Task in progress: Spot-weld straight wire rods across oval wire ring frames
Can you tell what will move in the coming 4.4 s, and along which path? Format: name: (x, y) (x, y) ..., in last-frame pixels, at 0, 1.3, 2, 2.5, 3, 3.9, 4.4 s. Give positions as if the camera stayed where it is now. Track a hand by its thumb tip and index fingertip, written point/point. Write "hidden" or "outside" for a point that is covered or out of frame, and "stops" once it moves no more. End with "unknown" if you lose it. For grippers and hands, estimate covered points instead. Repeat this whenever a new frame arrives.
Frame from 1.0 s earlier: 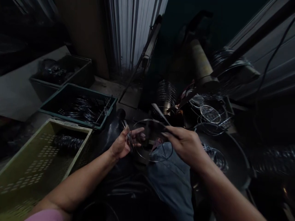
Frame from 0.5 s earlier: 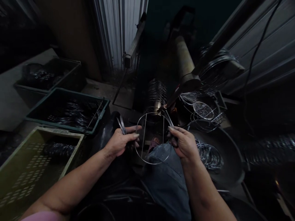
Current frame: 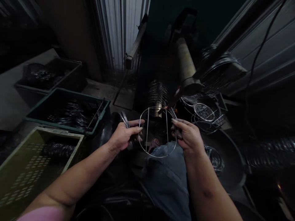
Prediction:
wire ring frame: (158, 132) (172, 135) hidden hidden hidden hidden hidden
wire ring frame: hidden hidden hidden (153, 151) (157, 148) (163, 146) (172, 139)
bunch of wire rings: (126, 123) (146, 113) (122, 155) (121, 155) (130, 144) (134, 142) (142, 133)
bundle of straight wire rods: (174, 117) (189, 120) (178, 138) (172, 149) (163, 146) (146, 141) (153, 132)
left hand: (143, 128)/(144, 122) (167, 123)/(164, 117) (132, 147)/(141, 143) (139, 162)/(141, 149) (145, 155)/(146, 141) (149, 149)/(151, 138) (157, 142)/(158, 133)
right hand: (173, 120)/(174, 121) (189, 127)/(190, 128) (150, 142)/(148, 140) (164, 159)/(164, 155) unknown

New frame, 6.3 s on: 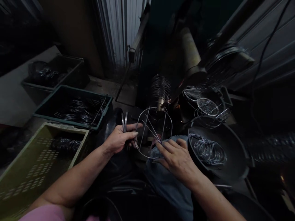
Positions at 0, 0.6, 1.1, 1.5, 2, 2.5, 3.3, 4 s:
wire ring frame: (154, 133) (155, 128) (158, 122) (158, 122) (159, 116) (154, 139) (162, 123) (173, 127)
bunch of wire rings: (125, 125) (126, 122) (128, 117) (128, 117) (126, 139) (122, 128) (127, 115) (140, 112)
bundle of straight wire rods: (152, 130) (153, 125) (157, 119) (159, 119) (123, 110) (164, 125) (170, 111) (186, 114)
left hand: (138, 132)/(141, 125) (139, 128)/(142, 121) (142, 122)/(144, 116) (144, 122)/(147, 116) (132, 127)/(138, 127) (138, 134)/(142, 128) (146, 120)/(147, 115) (158, 119)/(160, 115)
right hand: (157, 155)/(154, 141) (159, 151)/(157, 138) (164, 143)/(160, 131) (165, 143)/(162, 132) (140, 124)/(137, 121) (169, 132)/(167, 136) (170, 112)/(171, 114) (190, 122)/(189, 122)

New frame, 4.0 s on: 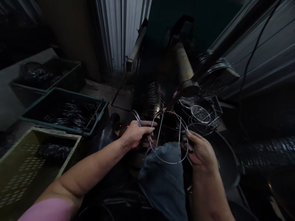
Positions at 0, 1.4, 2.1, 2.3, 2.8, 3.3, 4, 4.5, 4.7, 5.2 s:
wire ring frame: hidden hidden (159, 155) (156, 157) (162, 153) (167, 147) (172, 134) (170, 137) (168, 138) (169, 135)
bunch of wire rings: (136, 120) (133, 157) (130, 152) (132, 152) (135, 146) (136, 143) (142, 131) (140, 130) (137, 130) (139, 127)
bundle of straight wire rods: (182, 125) hidden (174, 150) (194, 172) (171, 155) (150, 141) (155, 127) (156, 132) hidden hidden
left hand: (154, 129)/(157, 124) (129, 170)/(144, 149) (143, 163)/(147, 153) (143, 163)/(147, 152) (149, 158)/(150, 143) (152, 156)/(154, 141) (157, 142)/(159, 129) (153, 141)/(156, 130) (151, 142)/(154, 130) (154, 139)/(157, 128)
right hand: (185, 132)/(184, 132) (143, 154)/(140, 155) (174, 164)/(172, 161) (194, 193)/(189, 180) (172, 196)/(173, 175) (155, 171)/(149, 155) (162, 155)/(155, 141) (159, 160)/(155, 146) (161, 164)/(157, 152) (164, 164)/(163, 146)

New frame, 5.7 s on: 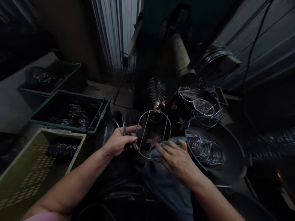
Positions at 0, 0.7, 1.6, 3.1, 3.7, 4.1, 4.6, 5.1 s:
wire ring frame: (153, 134) (152, 127) (153, 125) (155, 139) (155, 132) (156, 132) (152, 134) (155, 127)
bunch of wire rings: (124, 128) (122, 122) (122, 121) (123, 123) (125, 118) (127, 117) (124, 120) (127, 113)
left hand: (137, 138)/(140, 127) (136, 130)/(138, 120) (137, 128)/(140, 118) (140, 130)/(141, 124) (141, 123)/(143, 117) (143, 124)/(145, 119) (139, 125)/(141, 119) (143, 117)/(143, 113)
right hand: (160, 154)/(156, 146) (159, 147)/(154, 138) (159, 146)/(156, 138) (162, 126)/(164, 130) (165, 124)/(164, 124) (166, 129)/(167, 131) (160, 126)/(161, 128) (162, 117)/(165, 119)

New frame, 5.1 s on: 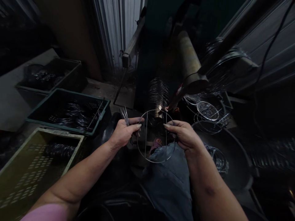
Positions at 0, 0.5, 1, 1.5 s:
wire ring frame: (157, 136) (158, 134) (165, 141) (174, 137)
bunch of wire rings: (126, 119) (127, 116) (139, 117) (149, 113)
left hand: (143, 125)/(144, 120) (144, 122)/(145, 117) (159, 130)/(157, 120) (169, 125)/(165, 117)
right hand: (164, 125)/(167, 128) (165, 122)/(169, 125) (175, 132)/(179, 135) (183, 128)/(186, 130)

